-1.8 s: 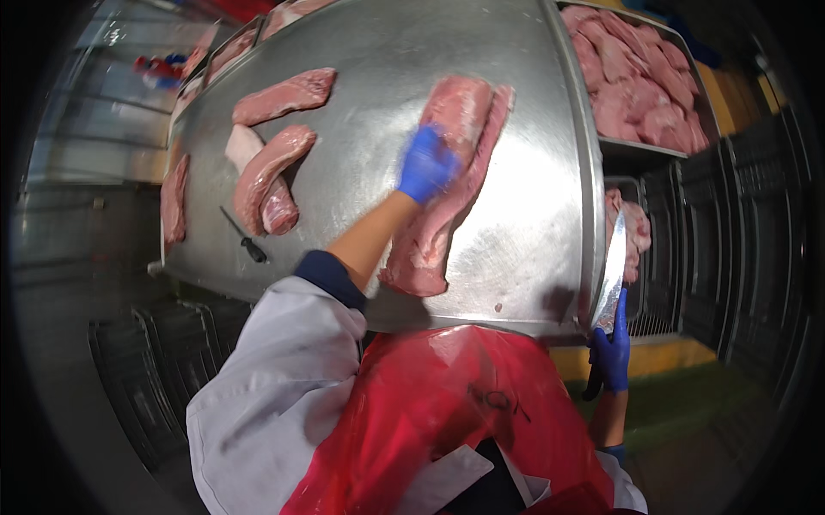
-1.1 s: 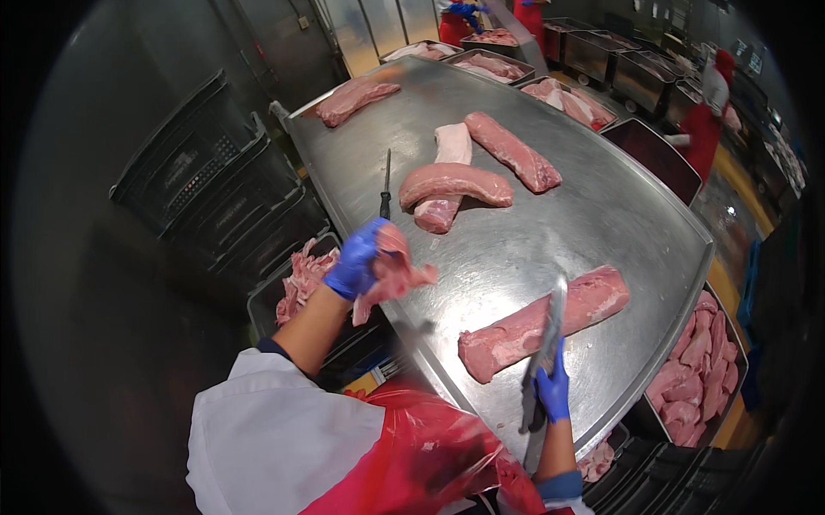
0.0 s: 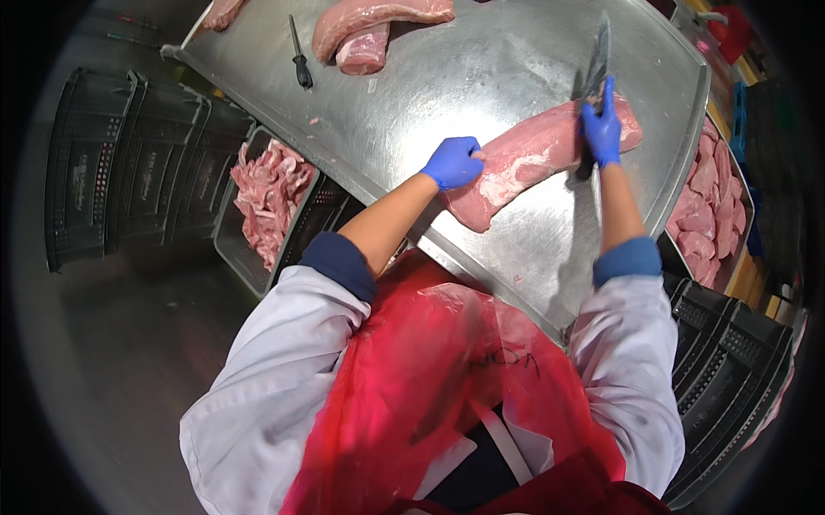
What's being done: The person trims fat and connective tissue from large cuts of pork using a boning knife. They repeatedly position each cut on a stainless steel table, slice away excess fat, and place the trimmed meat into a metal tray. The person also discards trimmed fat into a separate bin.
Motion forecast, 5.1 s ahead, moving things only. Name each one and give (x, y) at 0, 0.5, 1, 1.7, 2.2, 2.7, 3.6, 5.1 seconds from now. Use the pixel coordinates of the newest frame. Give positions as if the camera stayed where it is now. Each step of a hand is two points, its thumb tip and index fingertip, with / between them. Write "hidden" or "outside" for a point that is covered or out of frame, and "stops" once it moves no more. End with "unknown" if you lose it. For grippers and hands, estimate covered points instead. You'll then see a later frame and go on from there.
black-handled boning knife: (596, 88) (484, 232) (428, 198) (591, 73) (608, 221) (494, 133) (539, 179) (514, 136)
large pork loin: (535, 154) (534, 149) (522, 153) (522, 153) (526, 191) (520, 215) (512, 211) (525, 216)
small pork end piece: hidden (457, 150) (382, 126) hidden hidden hidden hidden hidden
left hand: (478, 162)/(473, 160) (468, 143)/(467, 144) (363, 122)/(366, 117) (411, 202)/(399, 180) (475, 146)/(475, 137) (480, 137)/(481, 131) (468, 132)/(469, 129) (487, 160)/(482, 169)
right hand: (576, 105)/(596, 80) (487, 232)/(494, 190) (433, 199)/(434, 157) (595, 93)/(603, 64) (595, 235)/(626, 213) (527, 160)/(505, 124) (557, 188)/(522, 159) (518, 159)/(520, 118)

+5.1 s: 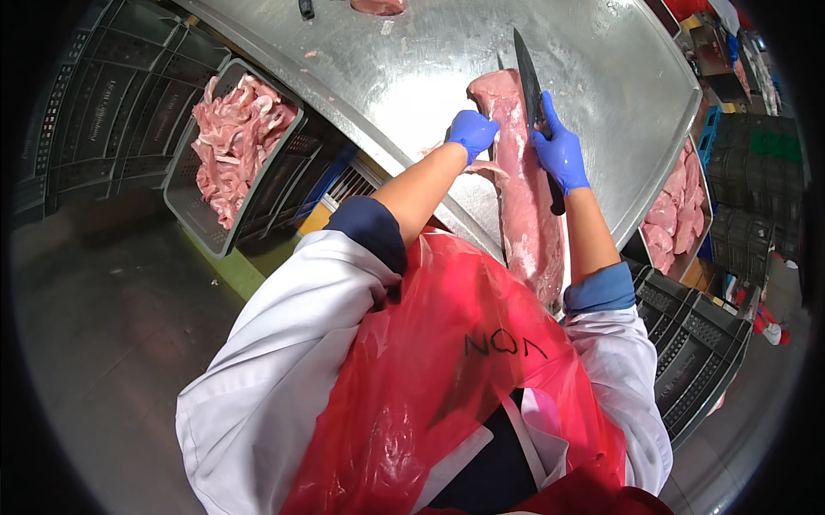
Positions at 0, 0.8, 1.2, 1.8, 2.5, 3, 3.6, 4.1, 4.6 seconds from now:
black-handled boning knife: (536, 109) (521, 200) (517, 248) (512, 191) (534, 237) (527, 249) (575, 251) (564, 201) (557, 170)
large pork loin: (523, 187) (524, 170) (526, 177) (522, 173) (524, 189) (558, 243) (529, 209) (556, 155) (574, 129)
thin strip of fat and sinew: (480, 166) (486, 166) (480, 176) (492, 188) (499, 184) (559, 167) hidden hidden hidden
left hand: (494, 127)/(484, 134) (479, 130)/(479, 134) (463, 128)/(462, 131) (480, 171)/(481, 164) (496, 164)/(496, 151) (558, 168)/(560, 171) (546, 181)/(549, 138) (520, 189)/(520, 150) (423, 132)/(421, 117)
right hand: (535, 131)/(545, 94) (525, 208)/(520, 166) (521, 290)/(528, 245) (522, 230)/(523, 187) (543, 251)/(527, 210) (553, 285)/(539, 243) (557, 271)/(584, 245) (550, 217)/(583, 199) (559, 182)/(569, 148)

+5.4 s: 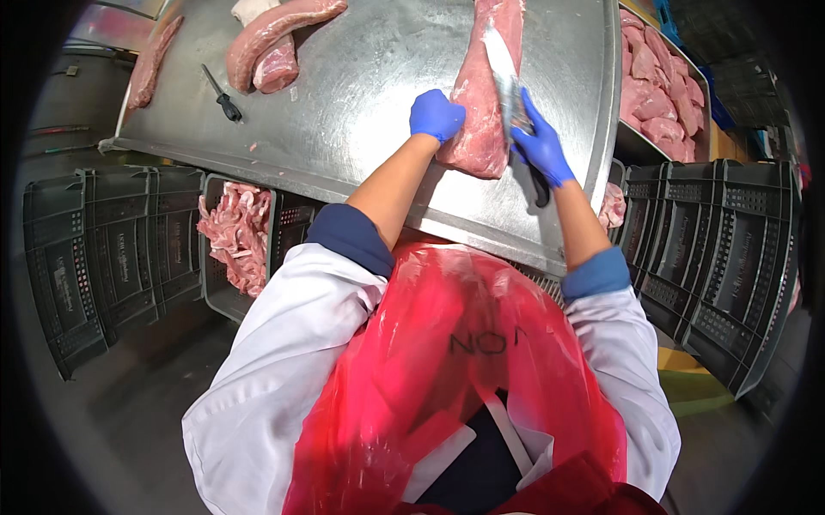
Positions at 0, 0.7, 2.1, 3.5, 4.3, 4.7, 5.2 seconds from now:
black-handled boning knife: (513, 109) (538, 208) (497, 150) (464, 126) (511, 284) (567, 281) (610, 282)
pale scrap of pork fat: hidden hidden hidden (474, 113) hidden hidden (582, 190)
left hand: (460, 107)/(445, 109) (409, 122)/(405, 127) (224, 226)/(215, 221) (464, 118)/(463, 121) (376, 219)/(389, 208) (544, 169)/(530, 175) (488, 113)/(454, 59)
right hand: (514, 133)/(522, 95) (568, 228)/(546, 193) (498, 158)/(502, 115) (473, 178)/(473, 130) (491, 311)/(527, 287) (539, 308)/(574, 294) (586, 300)/(616, 291)

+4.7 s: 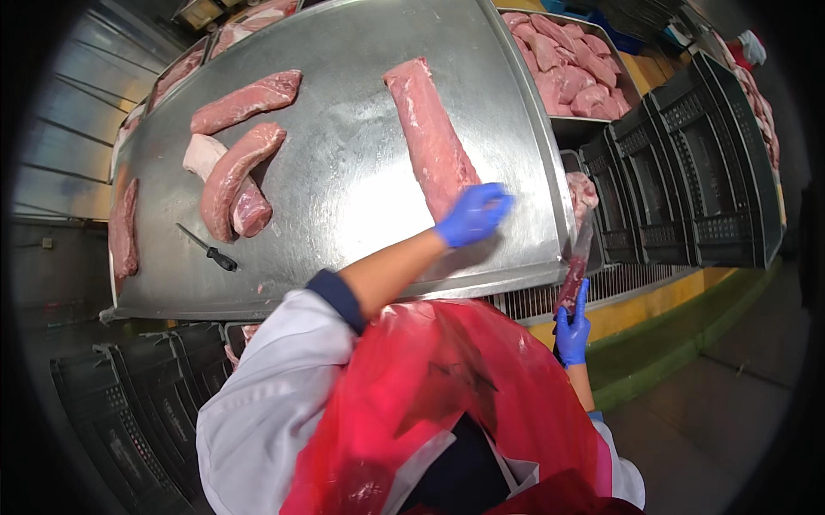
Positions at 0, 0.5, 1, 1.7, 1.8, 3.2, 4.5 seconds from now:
black-handled boning knife: (575, 277) (611, 254) (557, 171) (412, 141) (417, 153) (488, 151) (396, 198)
large pork loin: (432, 142) (417, 152) (364, 185) (356, 188) (355, 189) (352, 205) (367, 205)
left hand: (509, 203)/(501, 212) (442, 176)/(393, 144) (330, 176)/(321, 182) (361, 204)/(343, 175) (362, 204)/(343, 176) (406, 169)/(401, 165) (372, 134)/(371, 134)
right hand: (564, 311)/(586, 283) (600, 281)/(620, 257) (548, 190)/(560, 170) (421, 157)/(416, 126) (428, 170)/(423, 138) (490, 177)/(494, 143) (399, 206)/(384, 176)

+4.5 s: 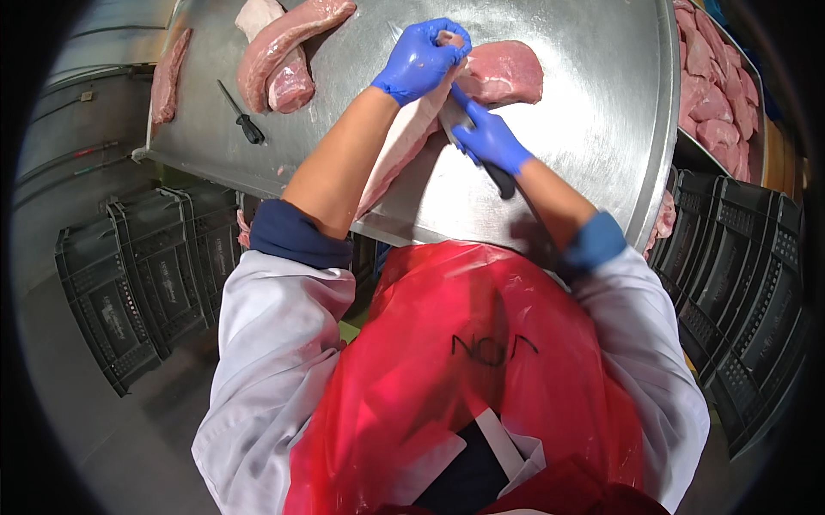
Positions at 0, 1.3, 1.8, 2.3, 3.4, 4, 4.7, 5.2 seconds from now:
black-handled boning knife: (464, 129) (384, 178) (347, 206) (303, 200) (383, 159) (402, 126) (378, 142) (366, 153)
large pork loin: (432, 116) (437, 95) (437, 95) (437, 95) (437, 95) (428, 98) (426, 101) (417, 107)
long flap of pork fat: (425, 103) (316, 165) (274, 179) (230, 197) hidden hidden hidden hidden
left hand: (460, 47)/(460, 47) (322, 14)/(329, 7) unknown
right hand: (463, 141)/(460, 98) (377, 178)/(375, 136) (357, 205)/(344, 178) (318, 216)/(304, 178) (408, 160)/(379, 150) (422, 145)/(404, 106) (412, 163)/(385, 133) (410, 173)/(384, 146)

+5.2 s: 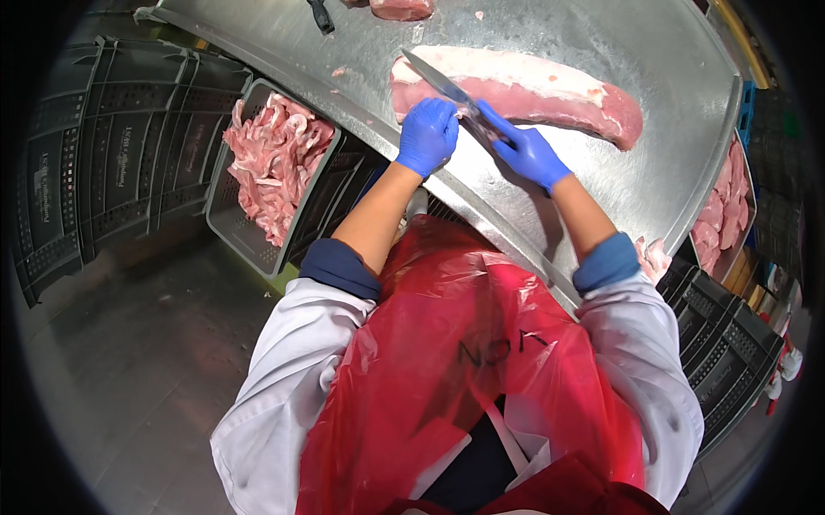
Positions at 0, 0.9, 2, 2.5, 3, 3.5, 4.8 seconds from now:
black-handled boning knife: (464, 103) (474, 106) (439, 107) (391, 132) (647, 245) (652, 289) (628, 135)
large pork loin: (518, 90) (516, 89) (516, 87) (506, 88) (531, 89) (535, 88) (565, 127)
small sliver of pork: hidden hidden (412, 114) (318, 106) hidden hidden hidden
left hand: (457, 118)/(455, 115) (435, 129)/(424, 115) (420, 109)/(417, 110) (300, 119)/(299, 119) (447, 125)/(459, 117) (392, 92)/(395, 87) (496, 143)/(512, 78)
right hand: (499, 147)/(488, 109) (508, 140)/(496, 100) (470, 139)/(458, 99) (423, 157)/(413, 120) (643, 235)/(658, 244) (649, 282)/(659, 297) (621, 158)/(642, 134)

